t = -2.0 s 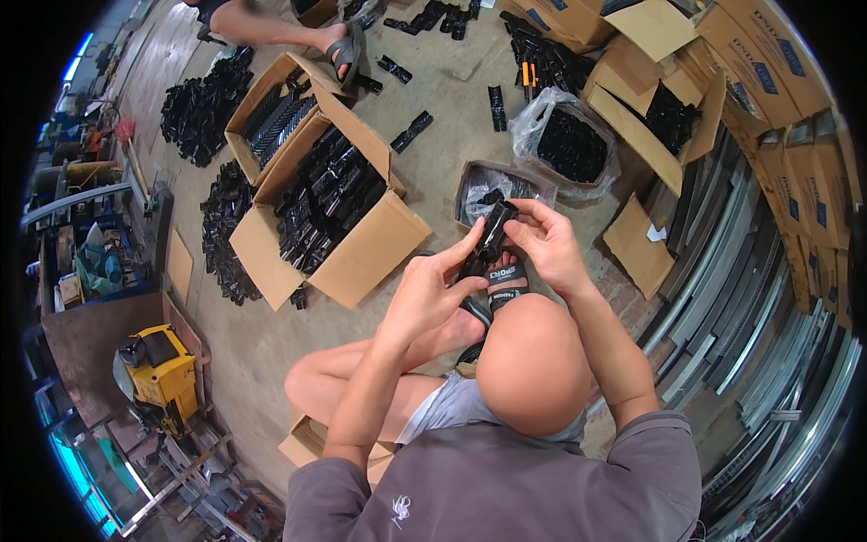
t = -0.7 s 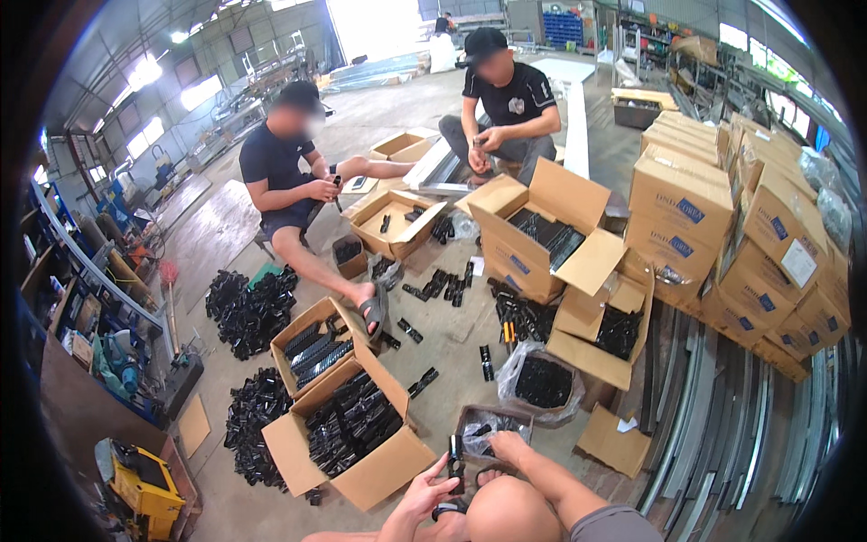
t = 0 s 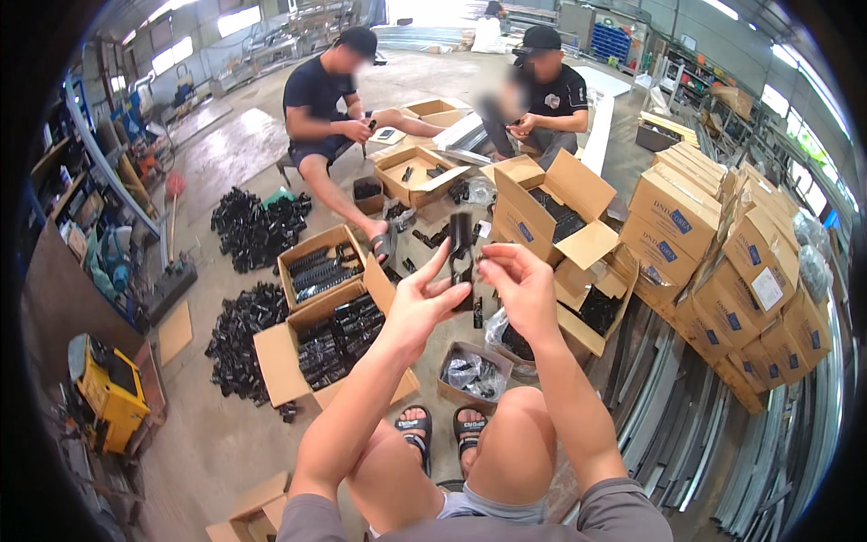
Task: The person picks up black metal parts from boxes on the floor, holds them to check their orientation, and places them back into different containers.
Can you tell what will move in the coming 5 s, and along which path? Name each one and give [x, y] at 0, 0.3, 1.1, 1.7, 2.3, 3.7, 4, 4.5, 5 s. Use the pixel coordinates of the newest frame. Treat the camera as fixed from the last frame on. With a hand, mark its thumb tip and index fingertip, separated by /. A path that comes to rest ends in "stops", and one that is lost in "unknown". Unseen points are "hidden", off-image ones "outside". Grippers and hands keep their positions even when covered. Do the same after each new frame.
black metal pipe clamp assembly: [461, 257] [454, 261] [446, 276] [452, 282] [453, 283] [457, 291] [454, 295] [434, 290] [444, 306]
small black nut: hidden [468, 235] [456, 256] [463, 266] [464, 267] hidden hidden hidden hidden
left hand: [466, 292]/[444, 247] [463, 288]/[441, 242] [453, 299]/[434, 261] [457, 311]/[438, 266] [459, 314]/[441, 266] [459, 320]/[446, 274] [445, 328]/[449, 285] [418, 294]/[427, 298] [446, 321]/[442, 296]
right hand: [486, 268]/[483, 256] [474, 245]/[473, 234] [458, 261]/[459, 254] [468, 271]/[469, 261] [469, 269]/[469, 266] [475, 262]/[473, 282] [461, 286]/[469, 267] [446, 305]/[442, 289] [450, 284]/[455, 269]

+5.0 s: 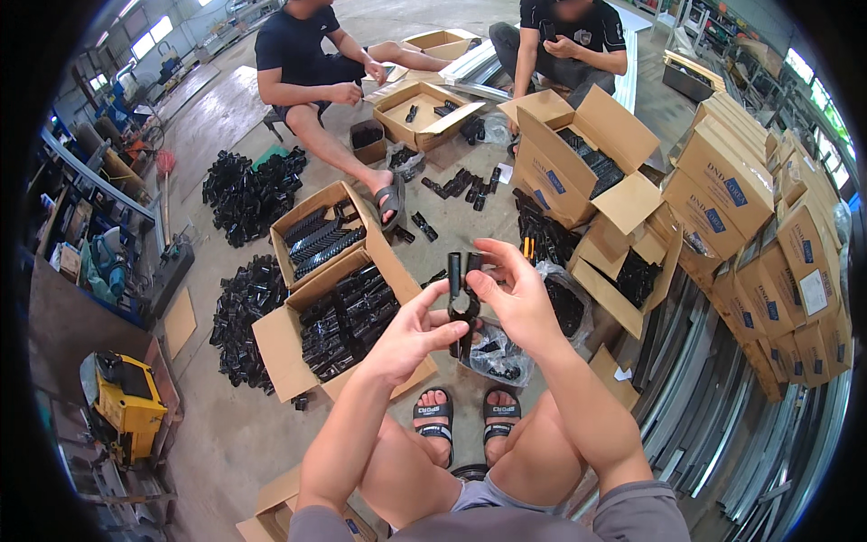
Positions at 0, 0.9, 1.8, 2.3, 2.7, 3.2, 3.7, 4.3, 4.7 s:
black metal pipe clamp assembly: [463, 304] [480, 308] [482, 304] [472, 326] [461, 325] [469, 322] [468, 329] [473, 313] [479, 314]
left hand: [467, 326]/[460, 284] [485, 346]/[473, 308] [480, 340]/[474, 308] [452, 346]/[456, 319] [443, 344]/[444, 317] [445, 340]/[449, 318] [451, 342]/[455, 323] [454, 341]/[469, 299] [464, 349]/[479, 296]
right hand: [472, 277]/[477, 252] [485, 296]/[487, 264] [504, 278]/[497, 253] [547, 313]/[548, 308] [546, 314]/[550, 311] [529, 301]/[521, 291] [495, 328]/[494, 316] [504, 297]/[503, 273] [508, 294]/[507, 274]

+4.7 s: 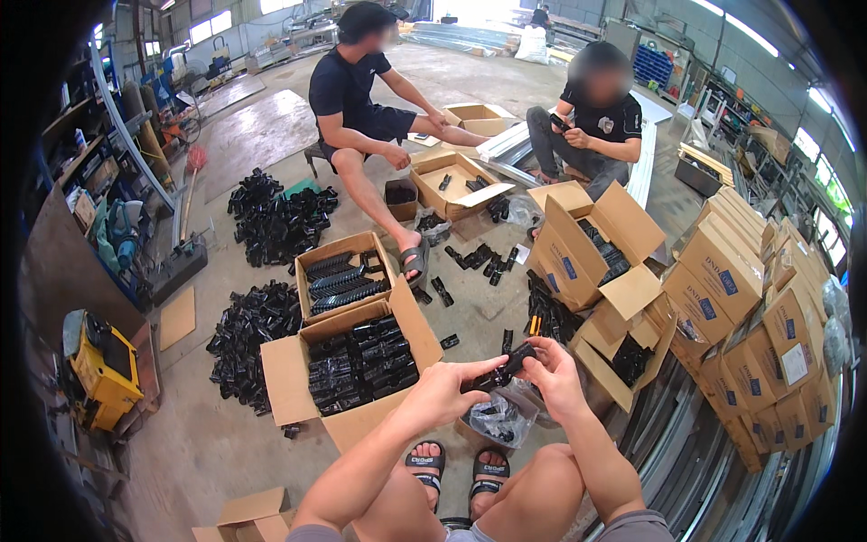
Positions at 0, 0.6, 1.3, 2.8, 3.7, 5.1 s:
black metal pipe clamp assembly: [501, 371] [514, 374] [511, 372] [508, 373] [511, 362] [491, 337]
left hand: [484, 400]/[506, 355] [506, 396]/[514, 357] [497, 390]/[513, 349] [496, 396]/[508, 356] [499, 395]/[504, 344] [494, 369]/[482, 321]
right hand: [527, 357]/[527, 342] [534, 357]/[531, 343] [533, 361]/[532, 342] [525, 363]/[520, 347] [535, 356]/[521, 362] [532, 351]/[529, 343]

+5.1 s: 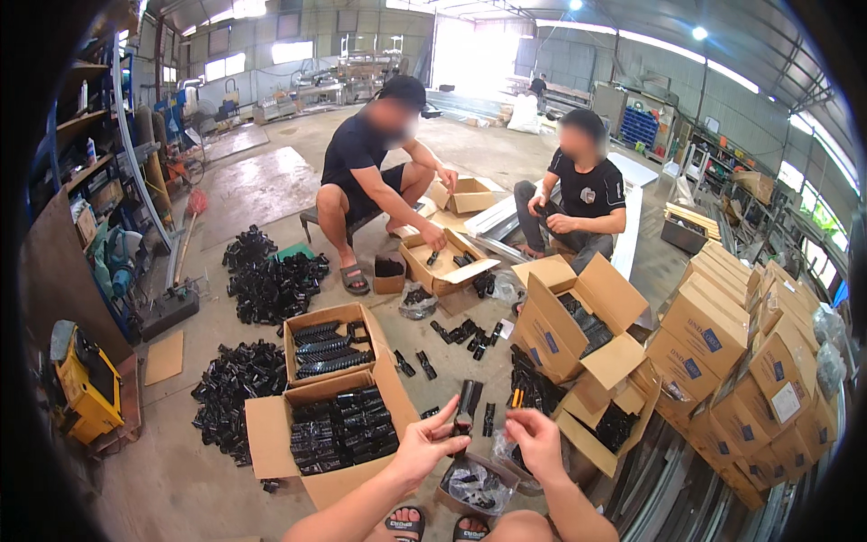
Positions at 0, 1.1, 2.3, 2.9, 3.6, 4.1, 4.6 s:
black metal pipe clamp assembly: [465, 413] [466, 416] [474, 421] [433, 416] [373, 389] hidden hidden
small black nut: [508, 419] [480, 406] hidden hidden hidden hidden hidden
left hand: [466, 443]/[456, 399] [468, 445]/[456, 397] [473, 453]/[466, 404] [437, 452]/[435, 402] [366, 421]/[358, 365] [286, 437]/[292, 408] [322, 416]/[321, 403]
right hand: [506, 425]/[503, 418] [483, 411]/[483, 403] [493, 418]/[492, 422] [461, 414]/[462, 405] [497, 430]/[491, 454] [475, 484]/[468, 494] [473, 478]/[467, 487]

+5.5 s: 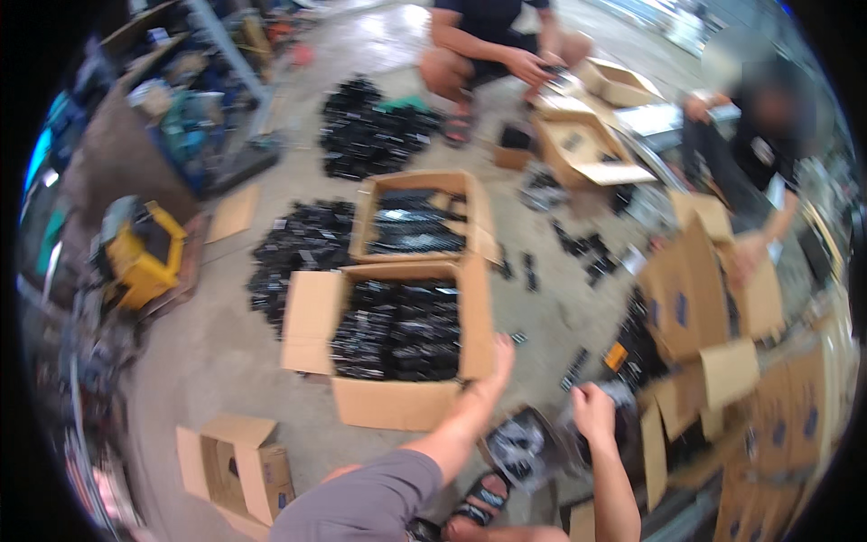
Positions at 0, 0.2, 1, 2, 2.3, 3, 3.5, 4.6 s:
black metal clamp half: [518, 337] [518, 337] [557, 346] [598, 432] [581, 447] [564, 451] [562, 448] [547, 434]
black metal clamp half: [574, 367] [573, 366] [617, 366] [631, 423] [600, 460] [582, 473] [579, 471] [550, 446]
left hand: [512, 347]/[510, 337] [494, 358]/[488, 354] [564, 370]/[574, 353] [569, 484]/[607, 421] [549, 501]/[580, 462] [543, 509]/[563, 463] [534, 508]/[557, 466] [510, 457]/[536, 426]
right hand: [585, 391]/[588, 395] [566, 376]/[577, 376] [610, 384]/[613, 390] [617, 445]/[624, 417] [604, 473]/[611, 450] [592, 477]/[598, 452] [581, 476]/[588, 458] [584, 439]/[593, 430]

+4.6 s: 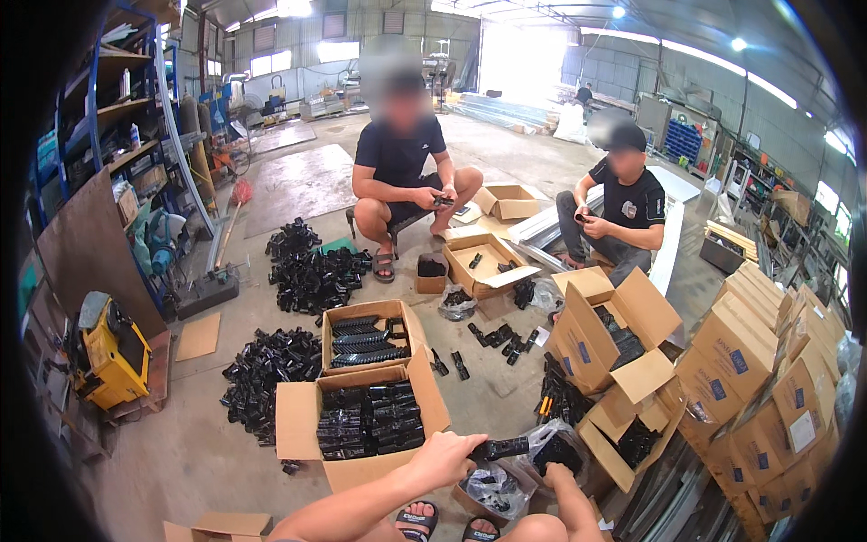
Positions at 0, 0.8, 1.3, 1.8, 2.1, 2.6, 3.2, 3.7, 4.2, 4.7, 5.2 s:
small black bolt: hidden hidden hidden [552, 454] [531, 442] hidden hidden hidden hidden hidden hidden
left hand: [474, 464]/[484, 438] [471, 462]/[484, 440] [469, 463]/[481, 440] [478, 456]/[483, 447] [469, 457]/[481, 436] [476, 458]/[488, 438] [474, 461]/[496, 426] [487, 467]/[512, 420] [493, 468]/[518, 423] [492, 472]/[516, 428] [492, 476]/[520, 431]
right hand: [544, 477]/[549, 468] [545, 480]/[548, 476] [551, 479]/[553, 476] [560, 453]/[558, 448] [543, 449]/[541, 440] [514, 454]/[513, 449] [522, 442]/[524, 431] [533, 433]/[532, 419] stops

